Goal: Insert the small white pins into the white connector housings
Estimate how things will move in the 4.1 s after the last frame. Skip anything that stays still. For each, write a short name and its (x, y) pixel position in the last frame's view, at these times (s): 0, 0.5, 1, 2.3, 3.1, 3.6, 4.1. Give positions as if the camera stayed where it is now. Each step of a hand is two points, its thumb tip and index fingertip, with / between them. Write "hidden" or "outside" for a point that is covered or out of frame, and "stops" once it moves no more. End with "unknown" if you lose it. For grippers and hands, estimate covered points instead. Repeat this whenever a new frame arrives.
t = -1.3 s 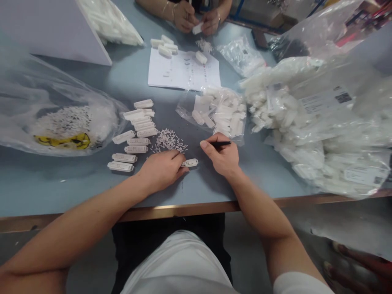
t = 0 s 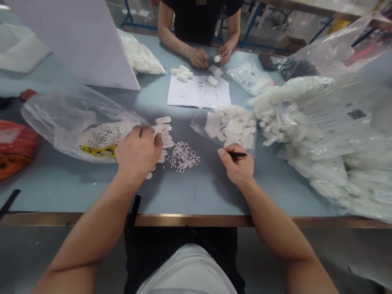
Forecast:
black tweezers: (237, 154) (241, 152) (227, 161) (222, 155) (212, 156) (214, 169) (207, 176)
white connector housing: hidden (232, 161) (218, 164) (202, 174) (202, 177) (201, 174) (199, 175)
white connector housing: hidden (229, 150) (222, 148) hidden (221, 148) stops
left hand: (159, 136)/(152, 132) (176, 147)/(173, 145) (190, 160)/(189, 157) (196, 180)/(199, 171) (198, 181)/(199, 174) (197, 181)/(194, 171) (199, 179)/(193, 172)
right hand: (220, 150)/(222, 156) (234, 151)/(238, 153) (219, 162)/(217, 164) (208, 154)/(211, 162) (208, 158)/(206, 157) (210, 168)/(203, 169) (211, 172)/(202, 175)

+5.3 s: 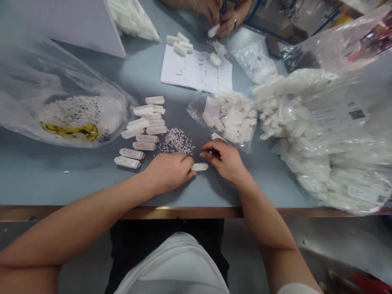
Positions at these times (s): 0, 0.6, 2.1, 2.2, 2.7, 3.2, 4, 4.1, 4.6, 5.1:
black tweezers: (215, 153) (203, 147) (207, 163) (207, 163) (207, 161) (208, 158) (201, 150) (205, 148) (215, 151) (213, 159)
right hand: (204, 154)/(201, 152) (205, 150)/(198, 148) (205, 163)/(196, 166) (206, 164)/(196, 166) (200, 166)/(197, 164) (198, 161)/(198, 161) (204, 152)/(197, 150) (206, 152)/(200, 150) (206, 153)/(203, 152) (204, 163)/(199, 163)

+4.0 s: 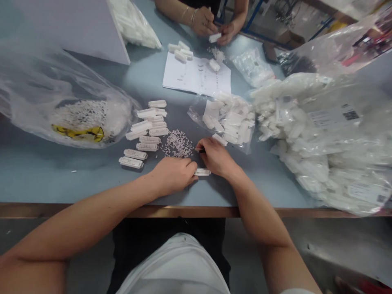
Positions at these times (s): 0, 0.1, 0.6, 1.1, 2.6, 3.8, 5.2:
black tweezers: (202, 150) (206, 149) (215, 151) (213, 159) (210, 157) (206, 153) (211, 160)
white connector housing: (202, 172) (202, 172) (198, 164) (198, 165) (199, 166) (201, 173) (198, 166)
left hand: (195, 176)/(188, 172) (194, 175)/(188, 171) (192, 169)/(186, 164) (193, 170)/(186, 165) (194, 170)/(186, 169) (193, 176)/(189, 171) (193, 170)/(186, 167)
right hand: (205, 153)/(198, 151) (206, 153)/(200, 150) (207, 153)/(203, 152) (204, 163)/(200, 163) (205, 165)/(202, 164) (206, 157)/(200, 155) (205, 165)/(201, 166)

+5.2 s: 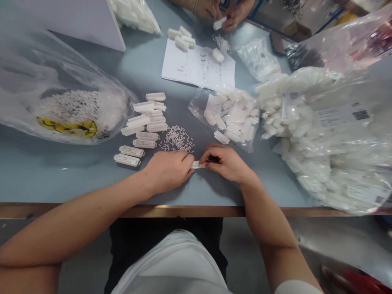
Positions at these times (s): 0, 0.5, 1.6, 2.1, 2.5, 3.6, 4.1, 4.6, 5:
black tweezers: (213, 159) (212, 158) (207, 163) (206, 162) (211, 163) (205, 171) (203, 168) (201, 168) (207, 175)

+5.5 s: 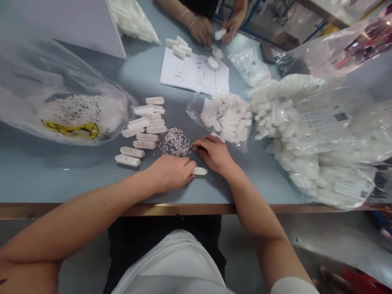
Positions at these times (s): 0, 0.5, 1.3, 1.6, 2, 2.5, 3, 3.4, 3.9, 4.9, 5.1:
black tweezers: (200, 148) (202, 150) (210, 159) (209, 158) (209, 155) (207, 155) (196, 150) (210, 147) (209, 156) stops
white connector housing: (199, 171) (198, 167) (196, 162) (196, 163) (198, 164) (197, 163) (199, 173) (195, 163) stops
left hand: (192, 174)/(186, 170) (191, 171)/(184, 167) (190, 166)/(184, 163) (191, 166)/(183, 165) (190, 166)/(183, 168) (191, 167)/(182, 167) (193, 177)/(185, 174) (190, 166)/(182, 165) (191, 165)/(182, 163) (190, 166)/(182, 167) (191, 166)/(183, 168)
right hand: (201, 148)/(193, 147) (200, 152)/(198, 149) (207, 160)/(200, 161) (205, 161)/(201, 162) (201, 164)/(202, 162) (198, 160)/(200, 161) (193, 152)/(191, 153) (204, 149)/(202, 148) (203, 158)/(200, 158) stops

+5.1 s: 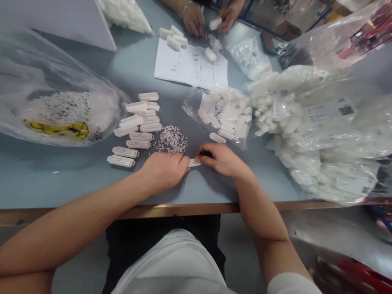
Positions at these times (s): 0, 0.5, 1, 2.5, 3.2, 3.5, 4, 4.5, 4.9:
black tweezers: (206, 154) (196, 147) (204, 144) (207, 152) (192, 142) (191, 142) (194, 142) (204, 155) (203, 156)
white connector housing: (194, 163) (196, 172) (194, 165) (194, 160) (197, 172) (197, 171) (196, 167) (191, 158) (192, 159)
left hand: (188, 166)/(179, 168) (190, 175)/(181, 174) (188, 170)/(179, 168) (187, 165)/(180, 166) (192, 176)/(183, 174) (191, 175)/(182, 172) (189, 170)/(181, 168) (187, 164)/(178, 161) (189, 165)/(179, 163)
right hand: (198, 158)/(198, 160) (190, 147)/(188, 148) (199, 146)/(197, 146) (199, 157)/(198, 158) (189, 144)/(185, 141) (191, 143)/(189, 143) (194, 143)/(192, 143) (205, 156)/(199, 157) (205, 155)/(199, 156)

